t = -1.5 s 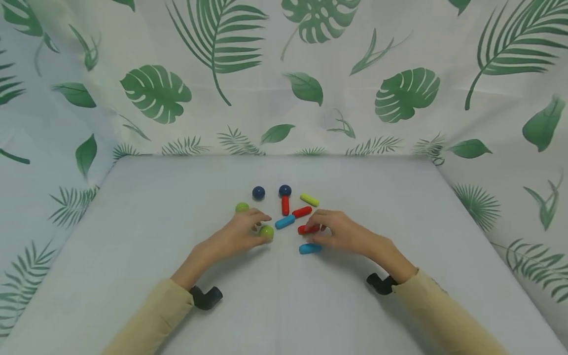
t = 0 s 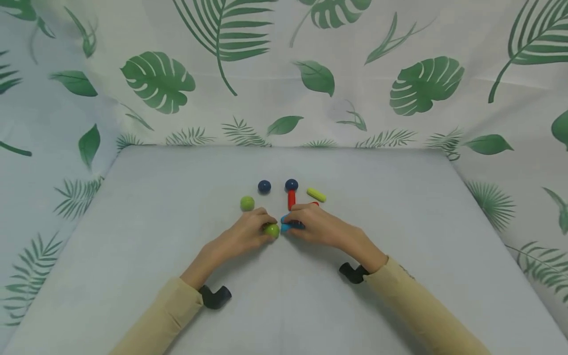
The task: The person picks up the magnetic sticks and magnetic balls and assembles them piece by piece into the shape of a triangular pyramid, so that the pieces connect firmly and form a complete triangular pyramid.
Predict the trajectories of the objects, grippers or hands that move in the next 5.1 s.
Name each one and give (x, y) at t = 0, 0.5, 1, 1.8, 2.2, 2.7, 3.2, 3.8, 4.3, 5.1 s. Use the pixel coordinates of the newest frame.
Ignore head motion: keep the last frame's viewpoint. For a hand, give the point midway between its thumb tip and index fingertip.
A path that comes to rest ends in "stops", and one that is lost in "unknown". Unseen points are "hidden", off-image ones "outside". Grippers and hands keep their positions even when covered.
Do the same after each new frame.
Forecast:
light blue magnetic stick: (292, 227) (289, 231) (290, 234) (283, 242) stops
dark blue magnetic ball: (264, 186) (264, 186) (264, 186) (264, 186) (264, 186) (264, 186) (263, 187) (260, 185) (276, 187) (304, 239)
right hand: (296, 229) (300, 222) (314, 212) (327, 197) (316, 189) (292, 181) (275, 183) (271, 183) (288, 186) (313, 238)

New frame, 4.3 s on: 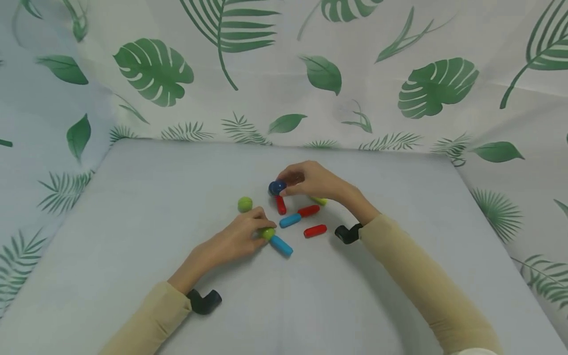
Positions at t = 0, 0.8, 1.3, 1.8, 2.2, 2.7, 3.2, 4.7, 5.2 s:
dark blue magnetic ball: (277, 188) (305, 245) (298, 260) (288, 267) stops
red magnetic stick: (315, 231) (315, 231) (315, 231) (315, 231) (316, 231) (316, 230) (312, 233) (297, 254) (299, 253)
right hand: (289, 188) (315, 244) (308, 260) (298, 267) (309, 247) (324, 230) (321, 234) (307, 255) (310, 254)

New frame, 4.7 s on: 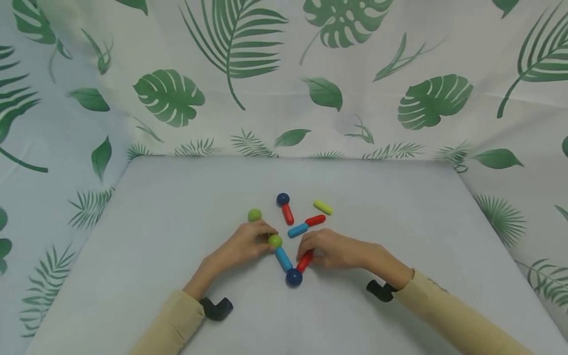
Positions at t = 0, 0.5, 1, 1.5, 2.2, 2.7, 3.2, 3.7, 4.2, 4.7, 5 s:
light blue magnetic stick: (283, 259) (283, 259) (279, 255) (271, 250) stops
dark blue magnetic ball: (294, 277) (294, 277) (282, 275) (267, 272) (265, 267) (263, 267) (261, 267) (258, 264) stops
red magnetic stick: (304, 261) (306, 261) (299, 264) (288, 264) (283, 264) stops
red magnetic stick: (288, 214) (288, 214) (288, 214) (288, 214) (288, 214) (288, 214) (288, 214) (288, 216) (298, 218) (293, 197) (294, 198)
left hand: (286, 242) (288, 244) (285, 238) (284, 257) (284, 267) (281, 266) (279, 266) stops
right hand: (313, 262) (317, 261) (309, 264) (299, 266) (298, 262) (303, 224) (294, 199) (289, 199) (296, 198) (298, 197) (303, 198)

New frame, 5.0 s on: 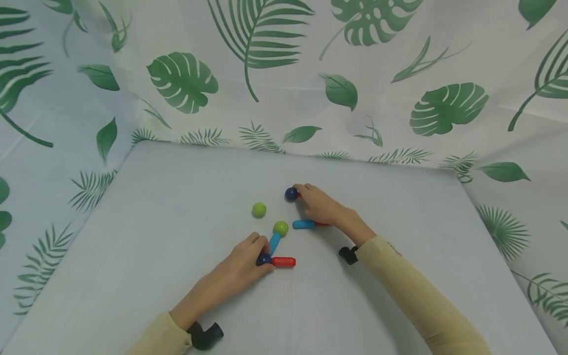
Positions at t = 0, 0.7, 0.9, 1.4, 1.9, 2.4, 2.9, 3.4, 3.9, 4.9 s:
dark blue magnetic ball: (291, 194) (290, 200) (290, 202) (301, 211) (308, 236) (309, 255) (306, 266) (311, 266) stops
red magnetic stick: (300, 195) hidden hidden hidden (313, 201) stops
right hand: (309, 196) (304, 196) (296, 203) (304, 215) (312, 240) (310, 261) (308, 269) (316, 241) (314, 230) (314, 235)

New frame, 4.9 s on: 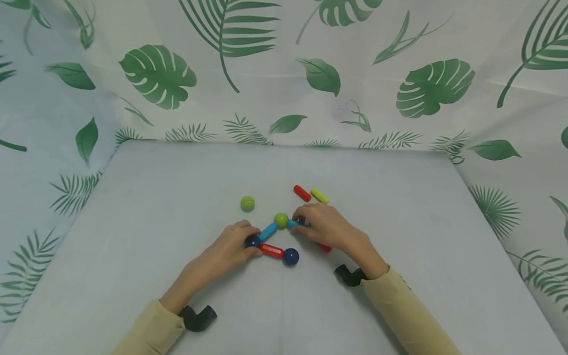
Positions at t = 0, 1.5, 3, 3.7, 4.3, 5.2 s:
lime green magnetic ball: (281, 220) (281, 220) (283, 201) stops
light blue magnetic stick: (267, 232) (267, 232) (274, 215) stops
dark blue magnetic ball: (252, 242) (257, 244) (265, 227) stops
red magnetic stick: (272, 250) (272, 250) (284, 230) stops
dark blue magnetic ball: (290, 256) (290, 256) (302, 231) stops
light blue magnetic stick: (297, 223) (288, 232) (292, 215) stops
red magnetic stick: (325, 247) (325, 247) (325, 247) (325, 238) (313, 208) (277, 214)
left hand: (270, 242) (276, 245) (278, 228) stops
right hand: (302, 227) (309, 228) (325, 235) (327, 232) (325, 203) (290, 210)

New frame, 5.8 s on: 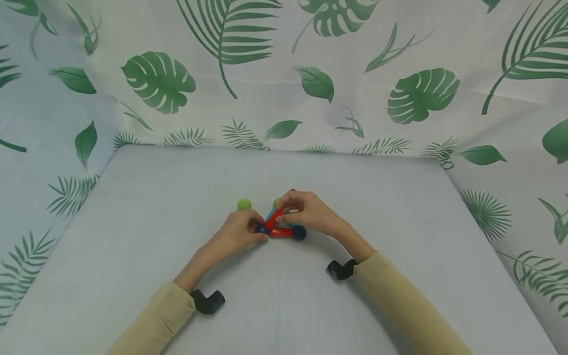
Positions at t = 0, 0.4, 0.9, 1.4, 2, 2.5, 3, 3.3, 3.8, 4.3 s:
red magnetic stick: (297, 196) (297, 196) (297, 196) (296, 195) (297, 193) (292, 192) (283, 206) stops
right hand: (287, 216) (298, 201) (312, 192) (307, 194) (304, 195) (297, 195) (292, 207) (292, 208) (309, 199) (321, 194)

